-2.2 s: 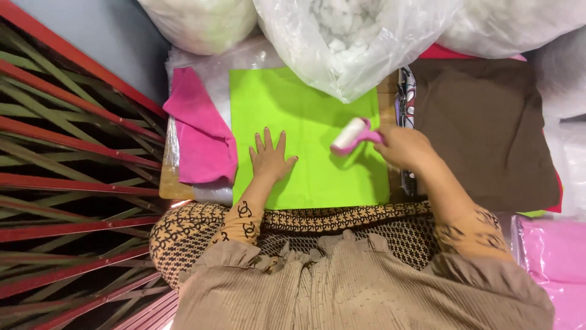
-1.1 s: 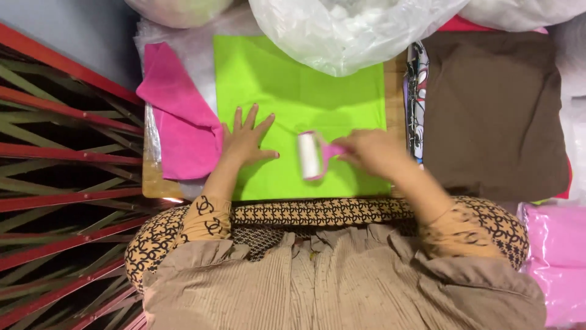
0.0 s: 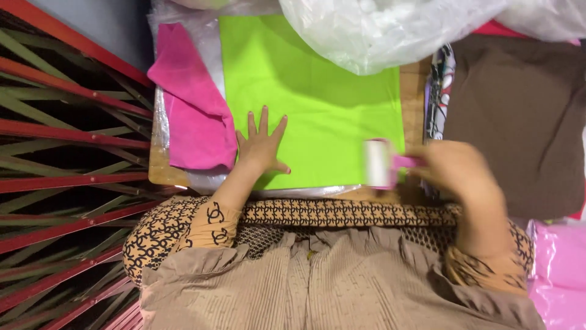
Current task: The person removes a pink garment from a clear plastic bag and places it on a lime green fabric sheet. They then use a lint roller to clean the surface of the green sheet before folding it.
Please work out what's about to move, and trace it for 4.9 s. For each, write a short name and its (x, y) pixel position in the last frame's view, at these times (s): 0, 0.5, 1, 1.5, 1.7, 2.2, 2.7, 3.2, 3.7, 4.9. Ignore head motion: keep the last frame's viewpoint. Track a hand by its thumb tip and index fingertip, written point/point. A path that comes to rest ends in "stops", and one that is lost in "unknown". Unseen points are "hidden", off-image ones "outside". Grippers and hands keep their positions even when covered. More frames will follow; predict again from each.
pink lint roller: (386, 164) (401, 152) (402, 130) (394, 133) (340, 124) (346, 124) (351, 112) (327, 107) (332, 81) (317, 67)
lime green fabric sheet: (313, 105) (313, 105) (313, 105) (313, 105) (313, 105) (324, 130) (318, 138) stops
left hand: (288, 175)/(284, 116) (288, 176)/(283, 121) (299, 170)/(281, 116) (299, 177)/(286, 121) (306, 161)/(284, 116) (304, 176)/(289, 124) (301, 146)/(277, 106) (285, 159)/(261, 105) (282, 161)/(259, 109) (269, 152)/(241, 110)
right hand: (404, 169)/(401, 158) (415, 158)/(408, 148) (419, 138)/(415, 126) (406, 140)/(407, 127) (369, 137)/(365, 122) (373, 133)/(369, 120) (372, 120)/(373, 106) (353, 110)/(348, 94) (357, 77)/(356, 68) (339, 64)/(333, 54)

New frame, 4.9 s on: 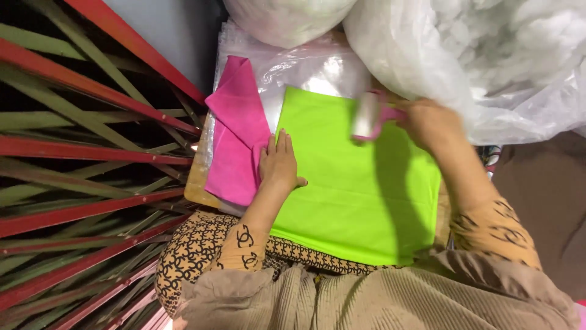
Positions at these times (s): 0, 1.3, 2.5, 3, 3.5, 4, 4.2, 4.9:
pink lint roller: (374, 116) (380, 203) (435, 199) (437, 171) (413, 138) (513, 215) outside (385, 149)
lime green fabric sheet: (353, 179) (356, 177) (363, 207) (404, 203) (391, 226) (377, 254) (427, 237) (347, 171)
left hand: (306, 183)/(286, 137) (338, 202)/(326, 156) (383, 164)/(370, 167) (452, 162)/(476, 141) (426, 238)/(484, 218) (345, 255)/(364, 218) (327, 240)/(348, 202) (304, 181)/(302, 139)
right hand: (396, 120)/(392, 109) (408, 218)/(404, 206) (463, 227)/(461, 210) (430, 203)/(435, 197) (411, 197)/(405, 177) (484, 236)/(478, 216) (565, 204)/(577, 208) (391, 182)/(417, 161)

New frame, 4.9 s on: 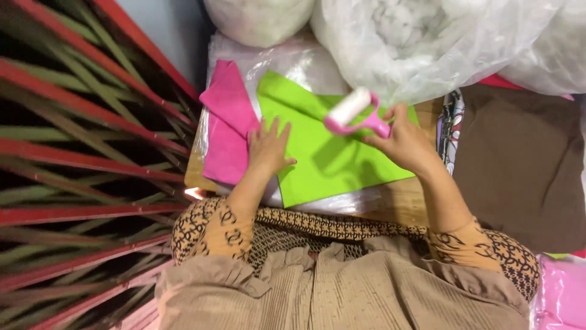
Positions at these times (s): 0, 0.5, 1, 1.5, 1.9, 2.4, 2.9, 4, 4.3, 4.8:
pink lint roller: (355, 114) (390, 175) (308, 148) (300, 172) (310, 191) (362, 190) (378, 148) (412, 175) (361, 188) (355, 150)
lime green fabric sheet: (328, 143) (337, 142) (337, 142) (337, 142) (337, 142) (337, 142) (337, 153) (336, 160) stops
left hand: (293, 162)/(287, 124) (292, 174)/(286, 135) (279, 121)/(270, 121) (289, 138)/(281, 132) (285, 171)/(284, 139) (310, 182)/(306, 144) (307, 186)/(303, 160) (295, 184)/(284, 139) (292, 184)/(283, 140) (288, 185)/(278, 141)
right hand: (364, 142)/(384, 121) (415, 186)/(411, 173) (326, 163)/(324, 153) (324, 184)/(317, 174) (336, 204)/(325, 192) (391, 191)/(385, 180) (409, 158)/(401, 145) (427, 182)/(420, 172) (389, 193)/(377, 185) (392, 152)/(385, 141)

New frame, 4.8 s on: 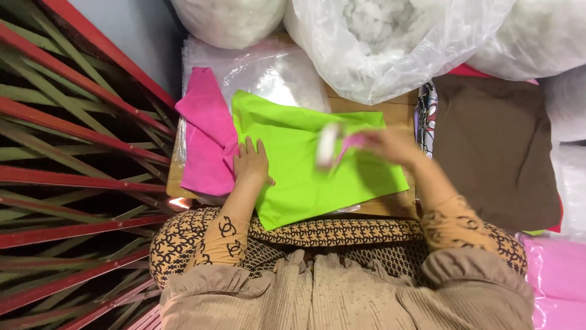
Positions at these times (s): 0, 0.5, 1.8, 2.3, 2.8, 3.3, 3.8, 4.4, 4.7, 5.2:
pink lint roller: (334, 146) (307, 146) (406, 185) (404, 155) (368, 136) (350, 165) (372, 144) (378, 137) (371, 139) (363, 153)
lime green fabric sheet: (317, 160) (317, 160) (317, 160) (317, 160) (317, 160) (317, 160) (328, 158) (345, 171) (348, 180) (337, 184)
left hand: (272, 186)/(258, 142) (271, 186)/(256, 140) (295, 198)/(287, 149) (295, 195)/(286, 149) (286, 186)/(272, 143) (285, 186)/(271, 143) (291, 114)/(282, 96) (325, 184)/(327, 183) (295, 170)/(296, 165) (293, 163)/(280, 155)
right hand: (369, 145)/(362, 135) (333, 148)/(323, 140) (418, 188)/(410, 180) (416, 156)/(413, 153) (388, 141)/(382, 131) (373, 171)/(364, 162) (405, 149)/(396, 137) (397, 154)/(397, 147) (393, 161)/(387, 149) (384, 177)/(380, 166)

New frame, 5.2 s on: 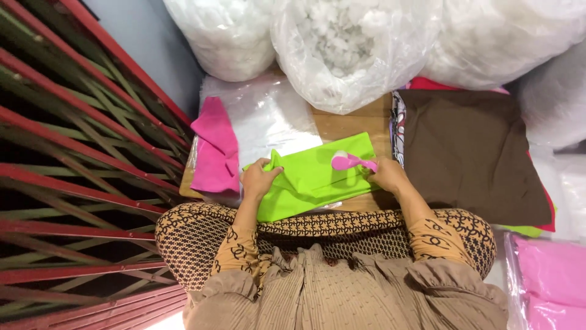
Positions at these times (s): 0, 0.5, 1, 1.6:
pink lint roller: (347, 161) (368, 146) (390, 32) (360, 156)
lime green fabric sheet: (311, 178) (307, 178) (310, 124) (309, 136)
left hand: (283, 169)/(273, 164) (256, 152)/(257, 151) (238, 52)/(239, 41) (247, 173)/(257, 174)
right hand: (367, 182)/(364, 173) (391, 164)/(389, 154) (417, 58)/(414, 57) (383, 174)/(381, 164)

